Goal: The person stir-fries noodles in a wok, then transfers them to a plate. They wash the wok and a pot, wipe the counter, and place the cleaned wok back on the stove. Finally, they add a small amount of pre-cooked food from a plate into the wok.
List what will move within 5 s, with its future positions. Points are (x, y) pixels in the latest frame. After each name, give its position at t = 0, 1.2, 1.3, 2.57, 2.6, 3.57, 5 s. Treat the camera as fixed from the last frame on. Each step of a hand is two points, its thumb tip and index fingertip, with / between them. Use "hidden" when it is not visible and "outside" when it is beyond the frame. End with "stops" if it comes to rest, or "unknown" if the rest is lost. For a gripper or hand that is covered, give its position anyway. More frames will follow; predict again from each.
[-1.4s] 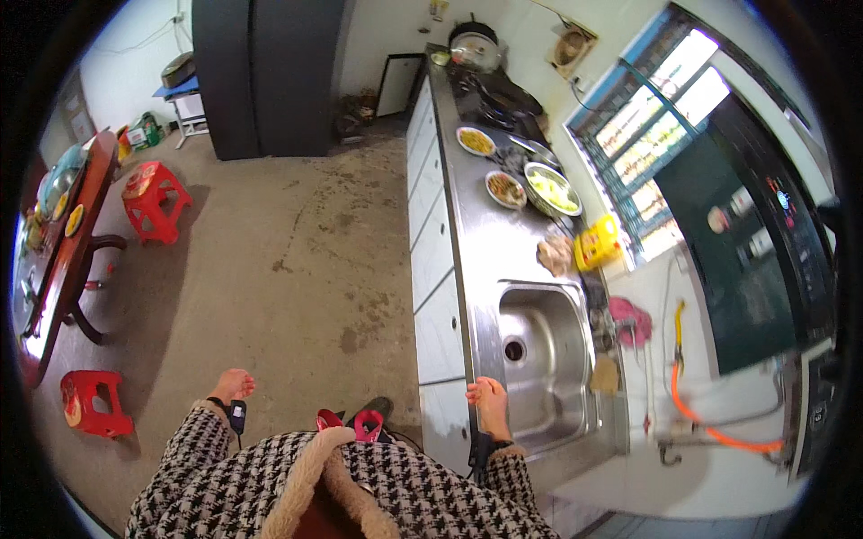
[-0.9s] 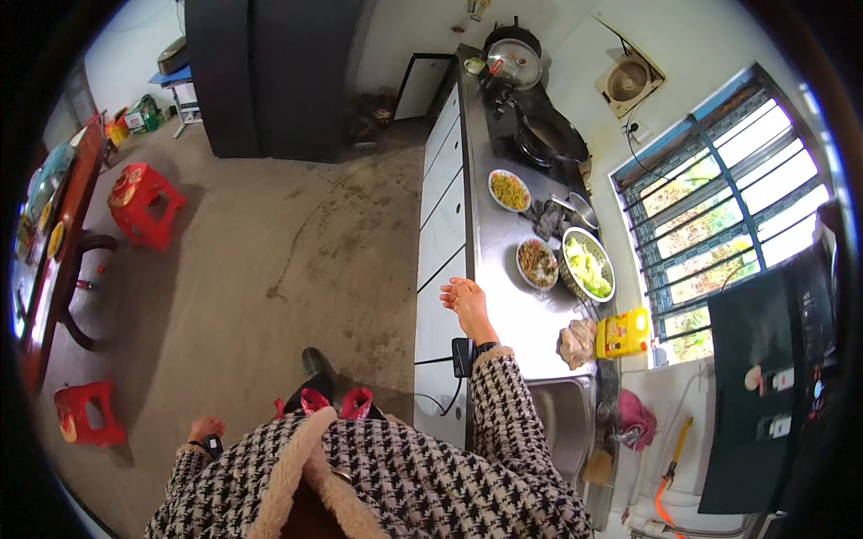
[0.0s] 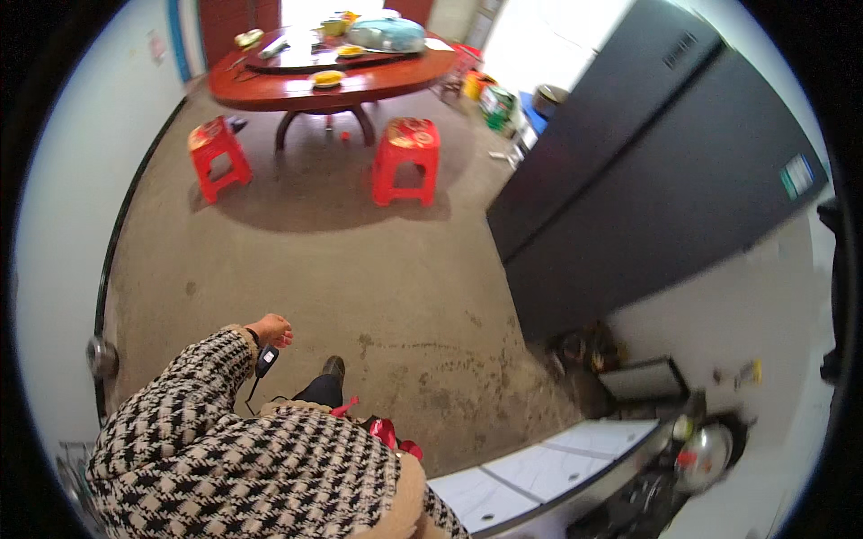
floral plate of shredded green vegetables: hidden (467, 154) (436, 125) (313, 26) stops
bowl of orange pumpkin slices: (326, 78) (326, 78) (326, 78) (326, 78) (326, 78) (343, 89) (348, 45)
left hand: (291, 328)/(287, 330) (233, 260)/(236, 262) (232, 256)/(235, 257) (325, 114)/(327, 120) (325, 114)/(328, 121) (326, 120)/(328, 124) (299, 72)/(301, 75)
right hand: (487, 486)/(480, 480) (482, 197)/(477, 197) (457, 166)/(453, 168) (332, 56)/(329, 61) (330, 57)/(327, 62) (399, 69)/(394, 75) (445, 127)/(439, 131)

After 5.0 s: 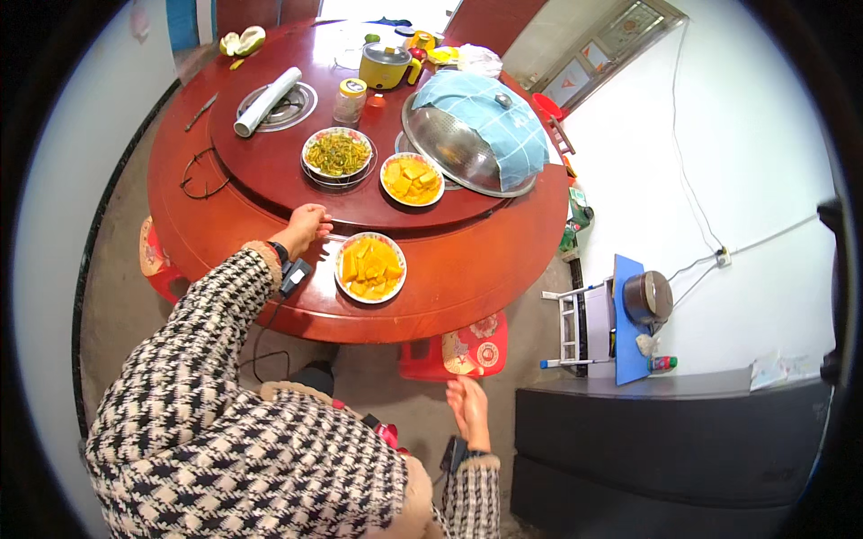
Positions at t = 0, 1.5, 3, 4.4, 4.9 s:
floral plate of shredded green vegetables: (337, 152) (331, 183) (330, 182) hidden hidden
bowl of orange pumpkin slices: (371, 267) (371, 267) (405, 211) (301, 198) hidden
bowl of orange pumpkin slices: (411, 179) (391, 163) (390, 146) hidden hidden
left hand: (322, 210)/(325, 211) (308, 222)/(314, 214) (375, 245)/(381, 237) (304, 454)/(299, 452) (422, 534)/(419, 528)
right hand: (464, 383)/(457, 381) (406, 188)/(399, 191) (440, 262)/(433, 259) outside outside

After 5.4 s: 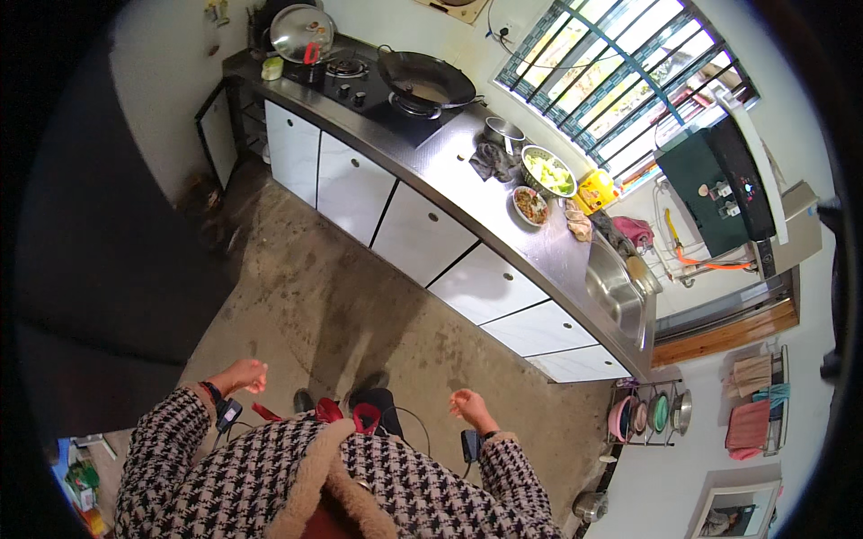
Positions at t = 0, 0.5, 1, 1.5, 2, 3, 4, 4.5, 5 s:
dark gray cloth: (494, 162) (494, 162) (484, 169) (493, 177) (486, 201) (397, 46) (403, 38) (411, 36) (410, 35)
small steel saucepan with long handle: (504, 133) (504, 133) (504, 133) (513, 130) (513, 80) stops
large black wok: (425, 80) (425, 80) (425, 80) (425, 80) (425, 80) (425, 80) (450, 75) stops
metal spatula with dark handle: hidden (412, 88) (412, 88) (412, 88) (412, 88) (441, 86) (481, 69) (469, 66) (504, 66)
left hand: (267, 370)/(265, 379) (393, 207)/(393, 207) (450, 173)/(456, 162) (444, 174)/(450, 168) (461, 185)/(460, 187) (394, 30)/(398, 42) (412, 37)/(406, 43) (414, 37)/(409, 39) (415, 36)/(411, 36)
right hand: (457, 396)/(454, 396) (493, 191)/(508, 181) (486, 169)/(493, 160) (496, 180)/(503, 172) (483, 204)/(487, 202) (445, 83)/(446, 72) (500, 60)/(495, 63) (490, 64)/(486, 63) (515, 51)/(510, 57)

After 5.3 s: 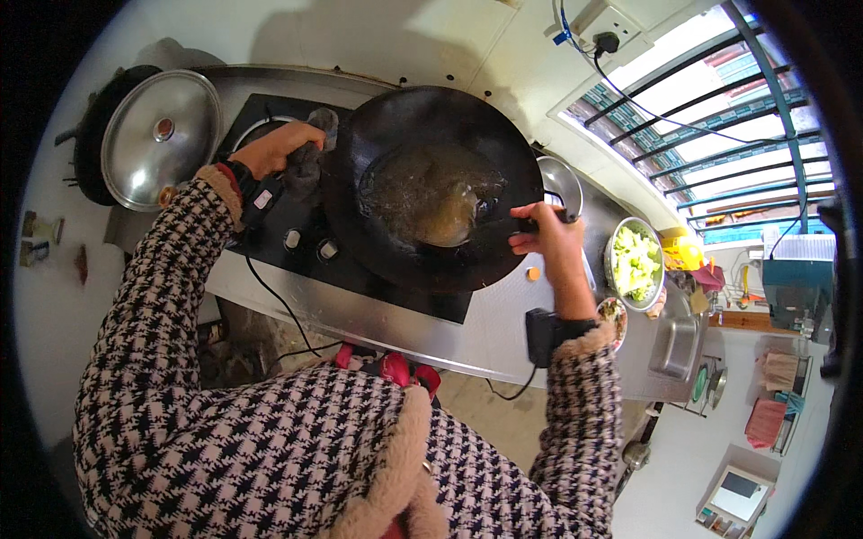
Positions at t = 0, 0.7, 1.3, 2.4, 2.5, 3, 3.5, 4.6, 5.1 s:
dark gray cloth: (309, 154) (310, 165) (281, 176) (596, 410) (609, 408) (624, 419) (617, 400) (619, 397) (593, 395)
large black wok: (433, 189) (430, 195) (408, 186) (631, 393) (639, 390) (651, 403) (646, 366) (656, 375) (656, 375)
metal spatula with dark handle: (485, 224) (462, 224) (462, 218) (665, 411) (670, 405) (672, 413) (667, 363) (660, 398) (645, 393)
left hand: (321, 144)/(315, 147) (304, 182)/(312, 167) (283, 170)/(282, 172) (594, 400)/(596, 396) (607, 398)/(609, 392) (630, 415)/(627, 404) (617, 392)/(616, 385) (626, 384)/(618, 371) (590, 384)/(587, 372)
right hand: (536, 205)/(520, 212) (514, 234)/(529, 240) (521, 218)/(520, 224) (697, 407)/(692, 406) (701, 400)/(696, 400) (701, 411)/(697, 413) (697, 349)/(690, 349) (642, 416)/(649, 401) (620, 413)/(625, 396)

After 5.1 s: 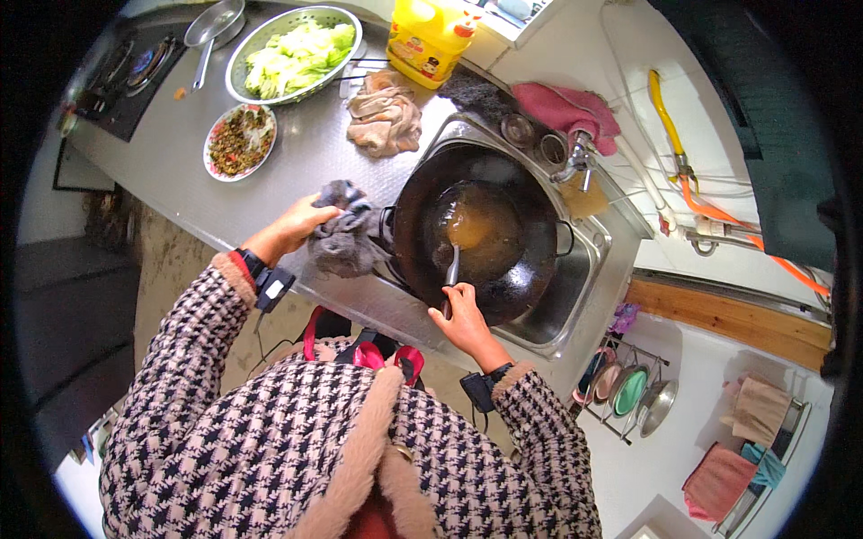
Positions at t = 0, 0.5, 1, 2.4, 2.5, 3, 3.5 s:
dark gray cloth: (343, 230) (330, 176) stops
metal spatula with dark handle: (454, 261) (456, 262) (440, 253) (399, 160) (399, 156) (398, 160) (401, 168)
tan dish sponge: (584, 195) (584, 195) (601, 188) (529, 236) (506, 254) (429, 175) (501, 221)
left hand: (340, 213)/(348, 204) (353, 205)/(350, 178) (431, 285)/(417, 288) (367, 203)/(354, 199) (369, 200)/(359, 196) (370, 213)/(365, 214) (374, 220)/(367, 216)
right hand: (435, 312)/(449, 289) (568, 218)/(588, 194) (567, 216)/(578, 196) (511, 259)/(509, 244) (488, 277)/(485, 262) (416, 210)/(417, 183) (485, 252)/(489, 237)

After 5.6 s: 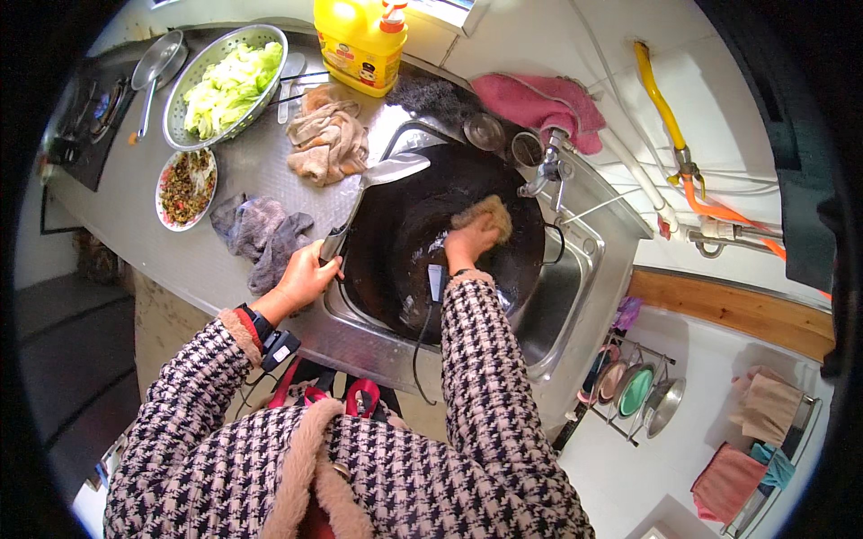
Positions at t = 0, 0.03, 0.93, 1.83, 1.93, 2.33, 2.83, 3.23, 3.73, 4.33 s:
large black wok: (444, 243) (443, 244) (436, 251) (426, 264) (424, 265) (446, 288) (492, 381) (486, 408) (460, 387) (463, 382)
metal spatula with dark handle: (356, 201) (356, 202) (346, 192) (331, 203) (333, 205) (351, 194) (407, 273) (406, 296) (376, 291) (363, 303)
tan dish sponge: (485, 217) (480, 212) (491, 300) (555, 217) stops
left hand: (340, 260)/(341, 257) (340, 260)/(341, 257) (328, 253)/(327, 249) (315, 260)/(315, 260) (317, 259)/(316, 260) (333, 255)/(330, 256) (372, 311)/(371, 303) (371, 340)/(371, 335) (352, 334)/(354, 330) (304, 350)/(305, 348)
right hand: (468, 234)/(496, 218) (461, 230)/(486, 212) (503, 314)/(493, 305) (551, 259)/(555, 262) (549, 265)/(546, 274) (579, 293)/(568, 310) (643, 365)/(644, 368) (651, 377)/(646, 400) (630, 331)/(631, 358) (592, 319)/(592, 332)

